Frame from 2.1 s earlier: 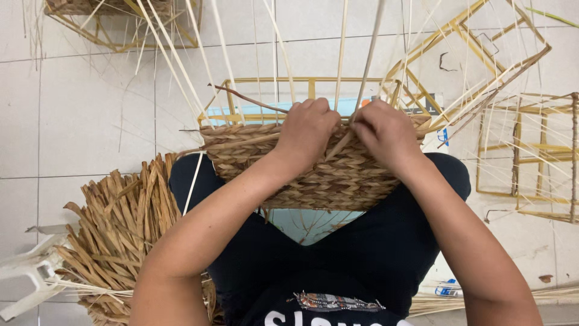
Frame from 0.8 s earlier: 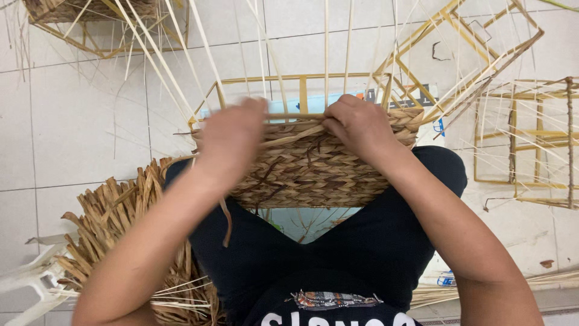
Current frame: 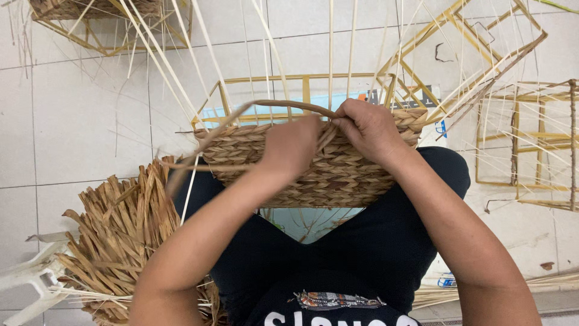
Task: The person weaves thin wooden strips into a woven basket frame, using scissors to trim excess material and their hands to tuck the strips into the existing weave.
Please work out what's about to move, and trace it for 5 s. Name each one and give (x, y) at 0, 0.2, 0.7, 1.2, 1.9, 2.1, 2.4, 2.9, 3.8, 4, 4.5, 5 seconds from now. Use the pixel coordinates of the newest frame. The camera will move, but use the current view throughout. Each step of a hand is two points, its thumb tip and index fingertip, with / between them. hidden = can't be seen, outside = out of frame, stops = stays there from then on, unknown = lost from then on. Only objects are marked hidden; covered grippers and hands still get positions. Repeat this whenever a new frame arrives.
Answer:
woven basket with yellow frame: (309, 161) (310, 162) (310, 163) (311, 157) (313, 159) (316, 162) (313, 161) (311, 159) (314, 155) (313, 155) (314, 153) (315, 149)
short dark-tipped fiber strand: hidden hidden (212, 188) (245, 151) (288, 102) (279, 67) (282, 61) hidden hidden hidden hidden hidden
long tan fiber strand: (246, 107) (265, 195) (241, 174) (216, 154) (231, 97) (197, 94) (200, 84) (243, 212) (208, 136) (216, 139) (238, 162) (311, 225)
long tan fiber strand: (222, 168) (221, 161) (214, 163) (228, 152) (247, 137) (217, 148) (279, 248) (277, 204) stops
left hand: (316, 134)/(314, 133) (331, 113)/(328, 110) (304, 127)/(305, 122) (305, 138)/(302, 134) (234, 102)/(218, 78) (293, 156)/(289, 137) (303, 151)/(305, 143) (320, 119)/(318, 115) (307, 125)/(322, 127) (305, 125)/(311, 129) (299, 116)/(317, 105) (286, 109)/(291, 107)
right hand: (335, 122)/(341, 120) (339, 126)/(343, 121) (330, 121)/(329, 117) (331, 112)/(331, 107) (316, 121)/(323, 119) (317, 117)/(326, 118) (319, 117)/(324, 116) (327, 124)/(330, 114) (321, 127)/(322, 123) (317, 138)/(318, 127) (319, 137)/(323, 131) (318, 137)/(324, 132)

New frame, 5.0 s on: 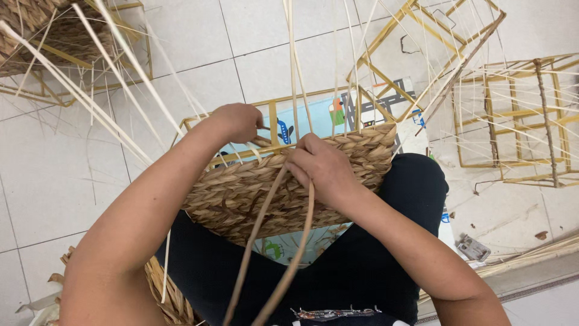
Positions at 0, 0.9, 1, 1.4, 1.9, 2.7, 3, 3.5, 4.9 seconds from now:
long tan fiber strand: (299, 254) (255, 120) (241, 102) (201, 101) (178, 107) (191, 114) (190, 119) (264, 172) (287, 103)
long tan fiber strand: (251, 243) (251, 243) (251, 243) (251, 243) (251, 243) (251, 243) (251, 243) (251, 243) (257, 262)
left hand: (256, 138)/(261, 133) (226, 108)/(226, 108) (206, 96)/(198, 81) (270, 135)/(268, 133) (259, 154)/(266, 156) (278, 127)/(266, 147) (247, 174)/(235, 172) (258, 202)/(257, 194) (274, 157)/(273, 148)
right hand: (287, 169)/(292, 163) (307, 167)/(309, 160) (310, 164)/(312, 157) (301, 170)/(295, 155) (282, 178)/(276, 164) (277, 166)/(272, 156) (285, 165)/(284, 152) (289, 216)/(285, 200) (288, 153)/(288, 145)

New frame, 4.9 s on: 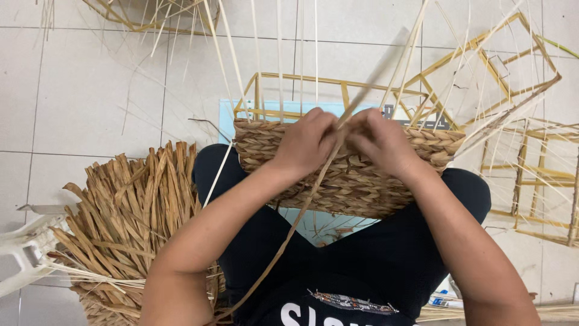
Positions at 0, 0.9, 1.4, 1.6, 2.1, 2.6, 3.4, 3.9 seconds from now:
long tan fiber strand: (366, 89) (242, 138) (289, 103) (309, 88) (312, 97) (286, 104) hidden hidden
long tan fiber strand: (291, 232) (228, 176) (189, 143) (173, 83) (214, 179) (223, 174) (204, 159) (202, 162)
left hand: (337, 136)/(337, 128) (311, 143)/(311, 137) (271, 119)/(275, 115) (281, 124)/(278, 115) (307, 120)/(306, 127) (268, 109)/(234, 69) (292, 118)/(291, 114) (290, 131)/(288, 127)
right hand: (348, 137)/(350, 130) (340, 111)/(338, 112) (314, 128)/(315, 118) (319, 119)/(325, 115) (323, 123)/(323, 117) (314, 121)/(317, 117) (317, 113)/(319, 109) (302, 117)/(305, 113)

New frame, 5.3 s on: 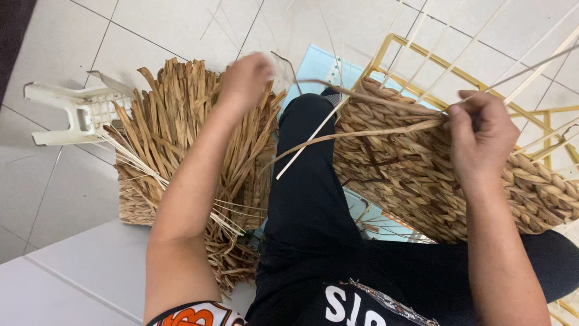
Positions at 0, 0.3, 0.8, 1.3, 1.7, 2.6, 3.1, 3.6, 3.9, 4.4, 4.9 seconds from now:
woven basket with yellow frame: (439, 163) (434, 158) (439, 156) (441, 157) (420, 156) (453, 159) (459, 170) (463, 171) (460, 172) (455, 168) (456, 170)
long tan fiber strand: (348, 135) (354, 133) (356, 134) (361, 131) (329, 138) (377, 134) (403, 133) (354, 137) (325, 140) (323, 85) (319, 92)
flat golden-brown fiber strand: hidden hidden hidden hidden (345, 130) (318, 116) (322, 106) (333, 103) (332, 106) (282, 101) (358, 25)
left hand: (270, 74)/(268, 78) (242, 119)/(241, 122) (256, 120)/(253, 120) (239, 118)/(238, 114) (298, 133)/(306, 126) (414, 132)/(421, 112) (416, 113)/(410, 117) (428, 120)/(430, 112) (412, 134)/(412, 123) (407, 102)/(401, 95) (412, 95)/(417, 80)
right hand: (456, 108)/(459, 106) (467, 110)/(471, 108) (471, 111)/(476, 108) (485, 118)/(489, 113) (394, 122)/(401, 107) (442, 117)/(450, 114) (432, 135)/(437, 130) (449, 107)/(451, 109) (444, 106)/(445, 110) (452, 101)/(458, 104) (421, 107)/(427, 104)

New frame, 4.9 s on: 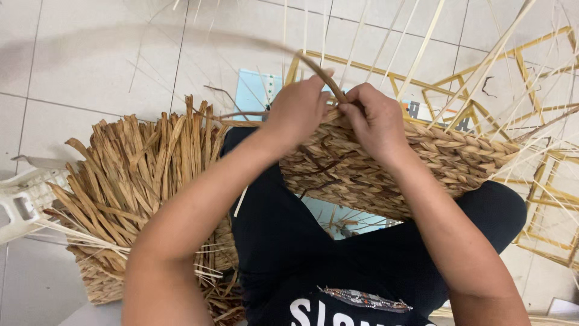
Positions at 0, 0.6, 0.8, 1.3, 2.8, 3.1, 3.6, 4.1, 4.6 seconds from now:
woven basket with yellow frame: (387, 158) (391, 157) (392, 154) (390, 156) (398, 156) stops
long tan fiber strand: (244, 114) hidden hidden hidden hidden (272, 114) hidden hidden hidden
flat golden-brown fiber strand: (262, 43) (226, 100) (238, 115) (209, 130) (227, 80) (263, 95) (234, 121) (305, 91) (291, 75)
left hand: (331, 96)/(332, 82) (314, 104)/(317, 97) (314, 109)/(313, 104) (305, 95)/(299, 89) (299, 88)/(296, 44) (258, 79)/(225, 48) (298, 128)/(294, 107) (291, 92)/(291, 92) (292, 93)/(282, 84)
right hand: (344, 105)/(349, 101) (342, 107)/(342, 102) (343, 98)/(342, 95) (346, 96)/(352, 92) (322, 103)/(327, 98) (325, 97)/(332, 97) (334, 86)/(333, 88) (337, 85)/(341, 83) (316, 94)/(320, 92)

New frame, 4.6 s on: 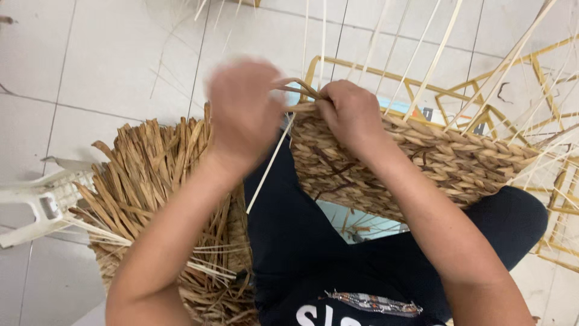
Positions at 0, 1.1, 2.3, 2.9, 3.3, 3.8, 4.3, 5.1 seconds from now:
flat golden-brown fiber strand: (294, 83) (289, 42) (301, 104) (243, 58) (248, 62) (277, 110) (268, 119) (245, 108)
left hand: (294, 100)/(284, 92) (257, 99)/(273, 129) (293, 104)/(285, 101) (292, 96)/(291, 91) (295, 96)/(287, 86) (306, 93)/(307, 94) (312, 101)/(304, 89) (298, 98)/(304, 98)
right hand: (319, 102)/(323, 99) (314, 99)/(319, 97) (306, 107)/(314, 100) (304, 99)/(310, 102) (307, 96)/(311, 98) (313, 102)/(319, 100) (314, 106)/(316, 107) (307, 103)/(302, 94)

